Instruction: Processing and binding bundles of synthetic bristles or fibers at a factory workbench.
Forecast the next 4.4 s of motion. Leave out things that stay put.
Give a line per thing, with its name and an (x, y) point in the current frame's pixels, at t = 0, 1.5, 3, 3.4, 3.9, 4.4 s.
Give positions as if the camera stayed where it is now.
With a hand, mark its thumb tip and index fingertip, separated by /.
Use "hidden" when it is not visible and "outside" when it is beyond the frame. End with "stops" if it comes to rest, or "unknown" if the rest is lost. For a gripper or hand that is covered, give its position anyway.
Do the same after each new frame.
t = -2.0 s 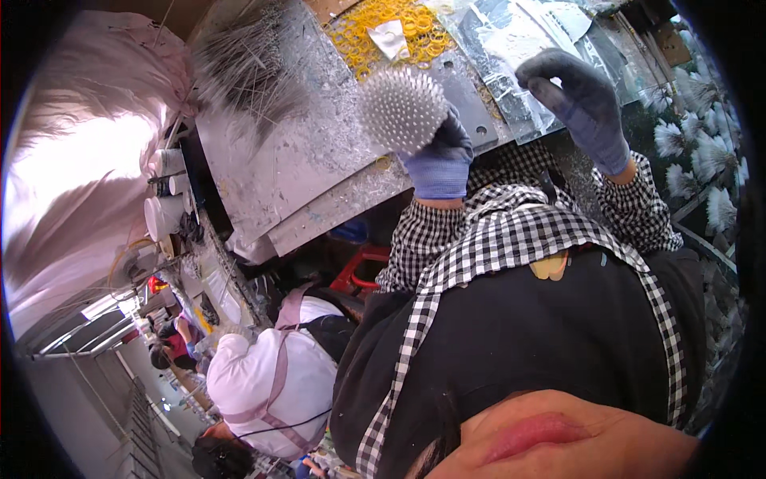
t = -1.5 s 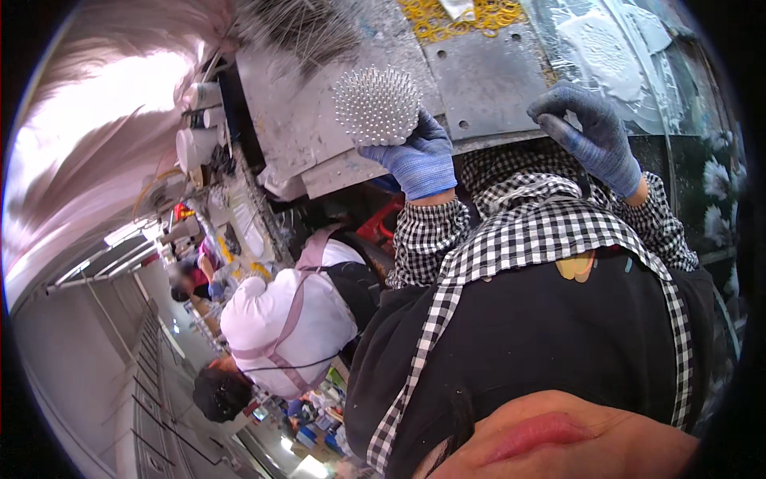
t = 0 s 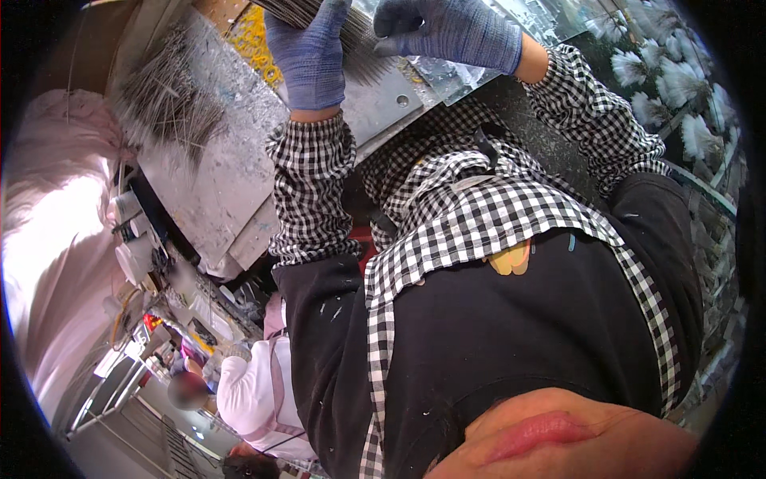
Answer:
banded bundle of gray white-tipped bristles: (335, 29) (219, 236) (224, 129) (251, 32) outside outside
left hand: outside (212, 274)/(205, 244) (193, 119)/(184, 108) (248, 9)/outside outside outside
right hand: (392, 44)/(396, 33) (287, 8)/(234, 19) (291, 20)/(287, 20) (358, 29)/(361, 20) outside outside

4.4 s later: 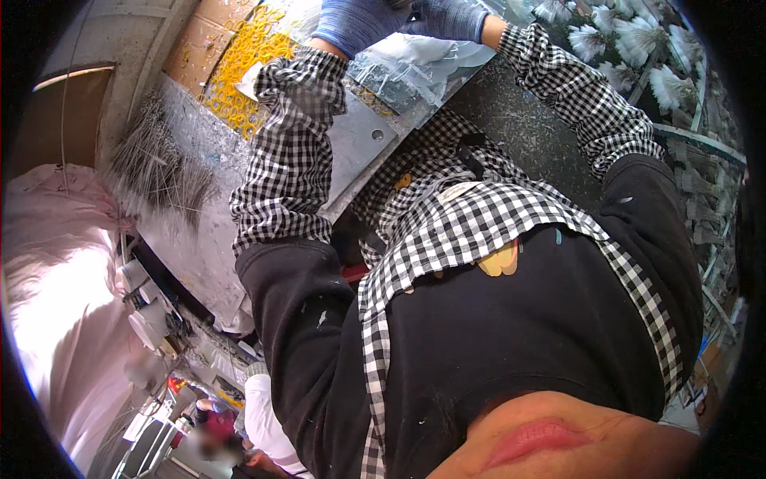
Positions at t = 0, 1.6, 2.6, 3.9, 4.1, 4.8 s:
banded bundle of gray white-tipped bristles: (401, 5) (110, 220) (109, 203) hidden hidden hidden
left hand: outside (88, 220)/(84, 232) (94, 189)/(86, 212) (216, 211)/(187, 179) (199, 181)/(167, 155) (190, 169)/(160, 152)
right hand: (403, 27)/(399, 10) (96, 131)/(96, 127) (101, 125)/(102, 123) unknown

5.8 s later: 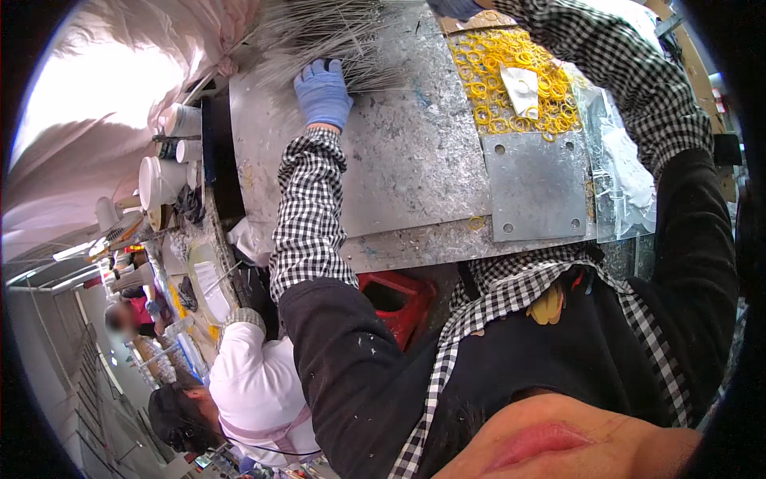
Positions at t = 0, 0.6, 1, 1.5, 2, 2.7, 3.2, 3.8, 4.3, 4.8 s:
thick bundle of gray white-tipped bristles: (341, 74) (372, 61) (372, 105) (361, 151) (410, 198) (382, 227) (366, 208) (646, 166) (565, 177) (569, 185)
left hand: (348, 98)/(336, 66) (364, 78)/(353, 48) (379, 131)/(362, 104) (360, 165)/(353, 129) (403, 217)/(381, 195) (403, 233)/(385, 211) (409, 242)/(398, 204) (617, 206)/(612, 158) (596, 196)/(590, 149) (604, 217)/(591, 175)
right hand: (453, 14)/(450, 13) (339, 52)/(328, 44) (347, 41)/(333, 30) (332, 109)/(319, 107) (331, 88)/(330, 88) (478, 176)/(471, 168) (578, 194)/(564, 177) (634, 216)/(677, 123) (604, 199)/(608, 109) (571, 279)/(609, 214)

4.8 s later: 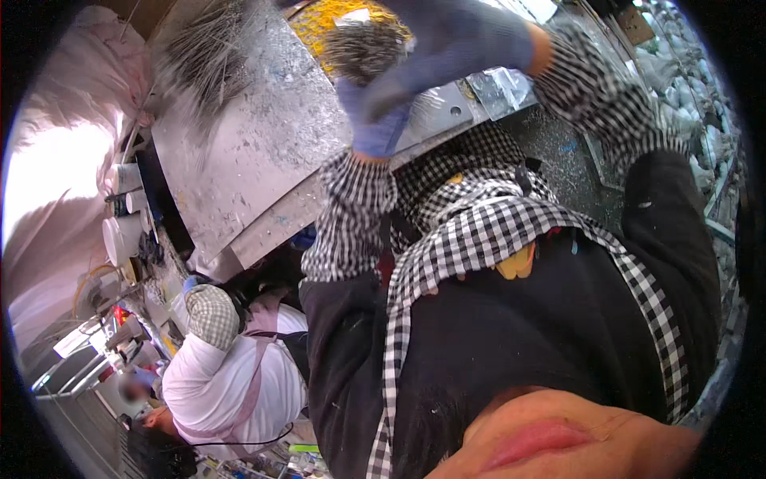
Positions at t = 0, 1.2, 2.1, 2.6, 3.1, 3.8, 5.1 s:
thick bundle of gray white-tipped bristles: (373, 62) (439, 125) (458, 117) (453, 44) (466, 142) (467, 122) (439, 150)
small loose bunch of gray bristles: hidden hidden (352, 184) (378, 143) (255, 184) (289, 135) (289, 135)
left hand: (429, 73)/(396, 46) (444, 178)/(423, 138) (405, 207)/(400, 204) (440, 204)/(424, 191) (296, 202)/(249, 201) (315, 181)/(283, 162) (433, 152)/(434, 123)
right hand: (374, 117)/(307, 34) (455, 188)/(428, 119) (505, 176)/(493, 149) (481, 102)/(475, 91) (499, 197)/(499, 172) (487, 179)/(488, 158) (493, 209)/(471, 193)

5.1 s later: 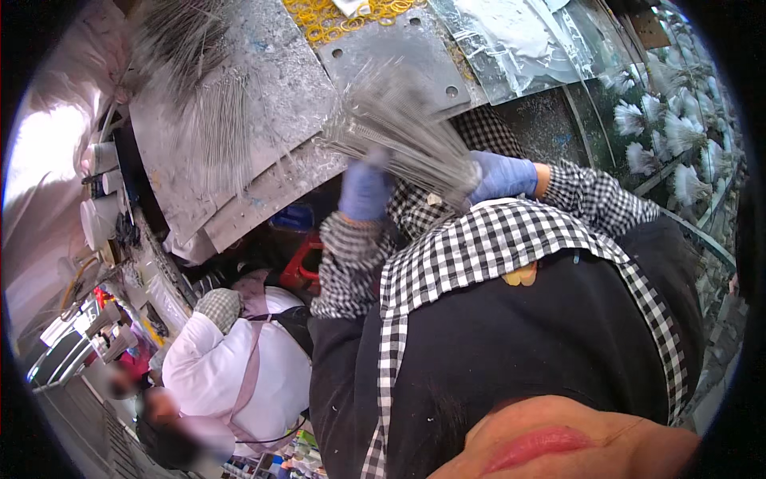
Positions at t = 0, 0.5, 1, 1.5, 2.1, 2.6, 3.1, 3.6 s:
thick bundle of gray white-tipped bristles: (401, 138) (355, 134) (400, 84) (345, 14) (397, 24) (448, 23) (493, 27) (530, 34)
left hand: (388, 146)/(395, 106) (412, 89)/(347, 24) (437, 38)/outside outside (453, 4)/outside outside (443, 6)/outside outside
right hand: (465, 207)/(441, 186) (434, 138)/(393, 61) (329, 94)/(281, 64) (407, 71)/outside (381, 85)/(396, 43) (378, 74)/(374, 45) (377, 87)/(372, 61) (505, 14)/(513, 20)

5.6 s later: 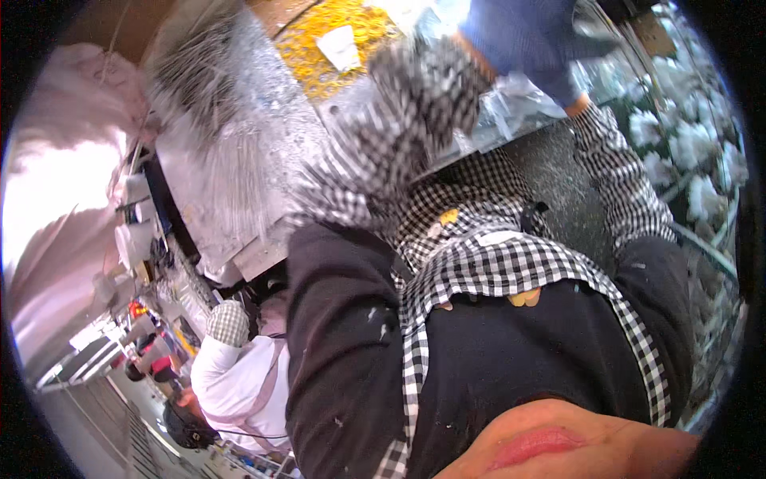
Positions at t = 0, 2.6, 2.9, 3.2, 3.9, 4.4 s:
thick bundle of gray white-tipped bristles: hidden (386, 131) (335, 94) (304, 130) (317, 257) (325, 265)
right hand: (502, 61)/(498, 38) (323, 52)/(277, 43) unknown

